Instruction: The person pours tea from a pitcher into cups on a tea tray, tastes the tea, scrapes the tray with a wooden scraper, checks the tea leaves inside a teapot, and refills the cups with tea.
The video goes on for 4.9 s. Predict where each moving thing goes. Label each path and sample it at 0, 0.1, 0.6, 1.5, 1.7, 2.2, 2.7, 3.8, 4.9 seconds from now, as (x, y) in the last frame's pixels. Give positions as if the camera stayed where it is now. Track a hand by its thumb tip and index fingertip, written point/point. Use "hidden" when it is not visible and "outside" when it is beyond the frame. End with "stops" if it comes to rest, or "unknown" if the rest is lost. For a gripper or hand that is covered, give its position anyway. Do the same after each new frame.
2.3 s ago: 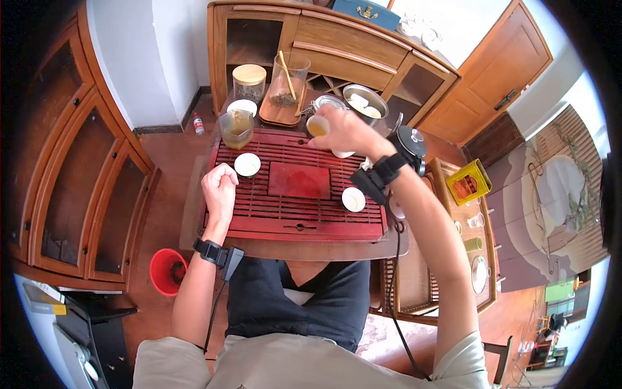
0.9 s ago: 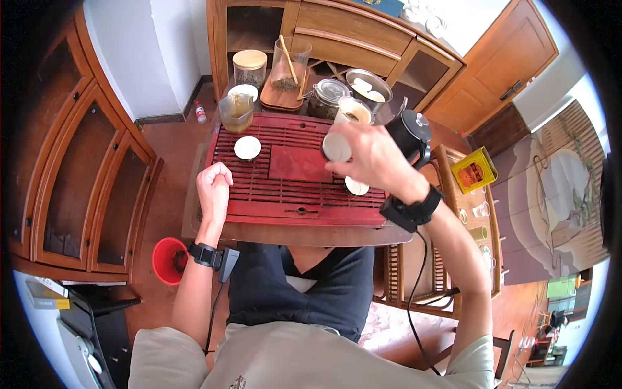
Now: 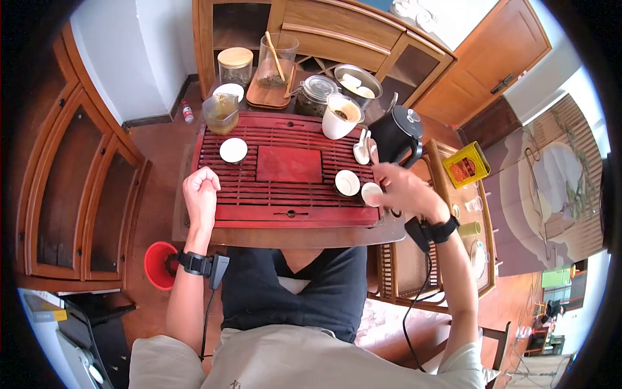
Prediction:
wooden scraper: (374, 152) (374, 152) (368, 147) (319, 123) (286, 136) (270, 145) (268, 189) (306, 144) (304, 163)
right hand: (372, 195)/(378, 171) (377, 162)/(387, 156) (373, 142)/(379, 143) (325, 114)/(330, 111) (293, 132)/(294, 128) (277, 149)/(281, 150) (285, 193)/(285, 191) (316, 145)/(319, 145) (318, 166)/(323, 169)

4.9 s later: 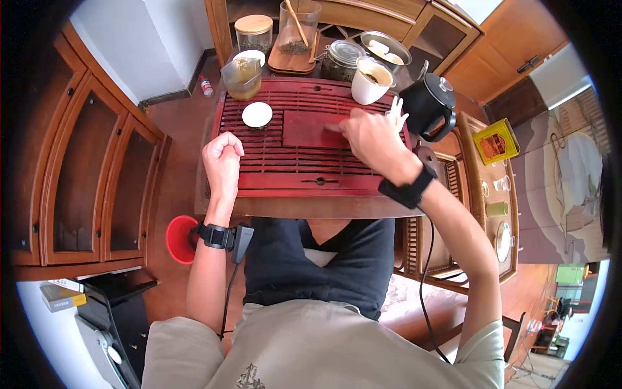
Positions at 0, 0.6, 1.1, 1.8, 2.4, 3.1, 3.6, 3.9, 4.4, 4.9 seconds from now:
wooden scraper: (334, 127) (322, 110) (323, 115) (305, 114) (292, 156) (309, 149) (347, 115) (350, 105) (319, 100) (286, 92)
left hand: (230, 152)/(237, 154) (230, 152)/(237, 154) (230, 153)/(237, 155) (231, 154)/(237, 155) (230, 153)/(237, 155) (296, 150)/(284, 147) (343, 110)/(330, 115) (347, 99)/(339, 110) (316, 95)/(303, 103) (290, 87)/(272, 97)
right hand: (350, 131)/(355, 135) (334, 110)/(337, 108) (330, 118)/(332, 114) (317, 113)/(323, 114) (307, 162)/(308, 159) (329, 169)/(328, 157) (349, 177)/(348, 174) (350, 177)/(354, 177) stops

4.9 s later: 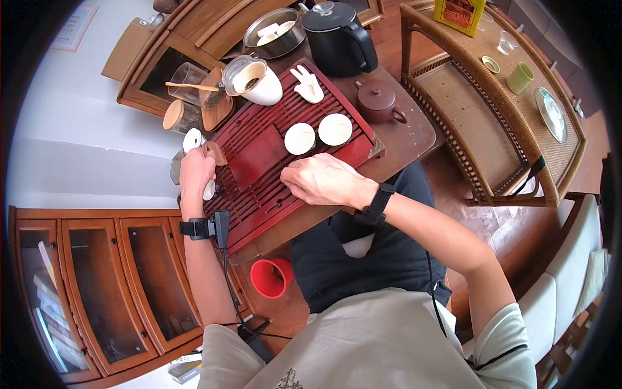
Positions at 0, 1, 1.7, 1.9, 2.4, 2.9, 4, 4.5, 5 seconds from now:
wooden scraper: (214, 154) (221, 149) (223, 156) (216, 157) (241, 164) (219, 159) (225, 141) (225, 150) (248, 195)
left hand: (211, 150)/(209, 165) (216, 148)/(210, 157) (219, 158)/(212, 164) (210, 157)/(205, 165) (230, 165)/(222, 171) (211, 159)/(204, 164) (216, 143)/(210, 148) (221, 158)/(219, 156) (239, 214)/(242, 203)

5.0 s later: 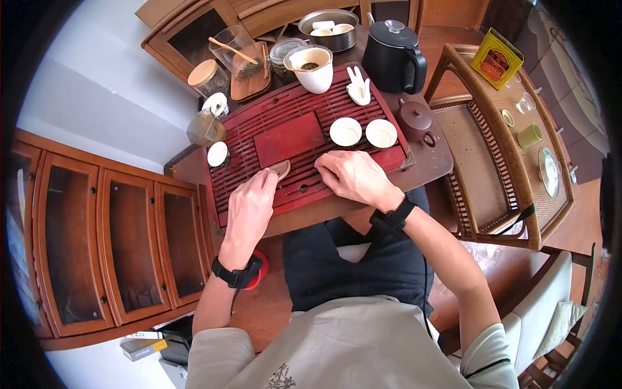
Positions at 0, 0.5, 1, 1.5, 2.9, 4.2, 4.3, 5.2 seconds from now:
wooden scraper: (278, 171) (280, 123) (288, 147) (312, 130) (275, 121) (269, 125) (268, 133) (347, 112)
left hand: (262, 189)/(270, 178) (267, 128)/(270, 122) (268, 156)/(277, 145) (309, 127)/(298, 124) (271, 116)/(257, 120) (260, 132)/(252, 129) (261, 142)/(255, 140) (333, 167)/(324, 155)
right hand: (325, 172)/(327, 169) (326, 173)/(328, 169) (325, 172)/(327, 168) (325, 172)/(323, 166) (323, 171)/(326, 166) (324, 171)/(324, 166) (324, 175)/(321, 169) (348, 134)/(355, 132)

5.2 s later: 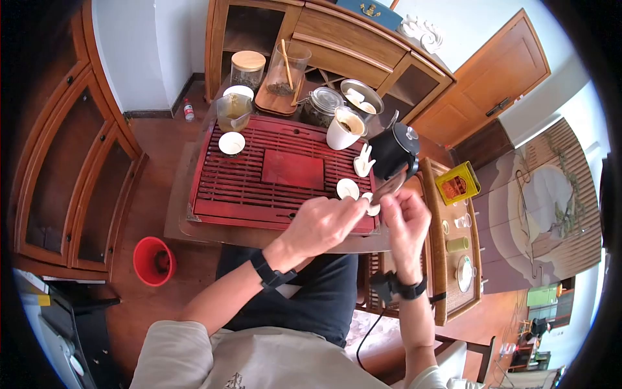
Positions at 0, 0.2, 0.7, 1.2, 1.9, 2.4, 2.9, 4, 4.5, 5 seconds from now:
small teacup with white interior: (370, 204) (370, 204) (370, 204) (370, 204) (370, 204) (370, 204) (370, 204) (284, 155) (289, 156) (289, 156)
small teacup with white interior: (348, 190) (348, 190) (348, 190) (348, 190) (347, 190) (315, 164) stops
wooden scraper: (390, 185) (411, 164) (380, 166) (373, 169) hidden hidden hidden (378, 172) hidden hidden
left hand: (356, 214)/(360, 203) (308, 187)/(307, 182) (263, 179)/(262, 178) stops
right hand: (383, 198)/(385, 198) (408, 157)/(407, 163) (373, 156)/(381, 165) (373, 156)/(382, 165) (342, 203)/(344, 176) (312, 175)/(316, 148) (346, 197)/(352, 160) (284, 175)/(287, 144) (374, 136)/(374, 131) (368, 149)/(366, 146)

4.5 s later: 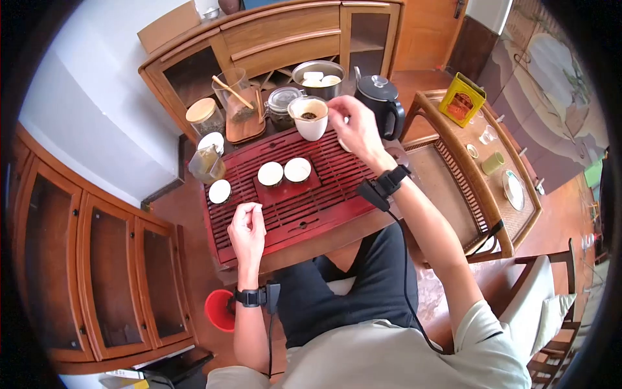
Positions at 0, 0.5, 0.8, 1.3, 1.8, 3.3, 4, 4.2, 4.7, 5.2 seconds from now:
glass tea pitcher: (207, 165) (207, 165) (207, 165) (207, 165) (206, 163) (201, 193) (197, 196) (190, 193) (235, 171) (250, 174)
left hand: (258, 206)/(259, 208) (256, 206)/(257, 208) (253, 207)/(257, 205) (188, 169)/(180, 165) (220, 166)/(187, 151) (210, 211)/(191, 166) (208, 207)/(188, 162) (202, 200)/(181, 166) (248, 183)/(228, 135) (259, 190)/(249, 142)
right hand: (332, 112)/(330, 106) (339, 124)/(336, 123) (341, 125)/(338, 123) (345, 126)/(344, 122) stops

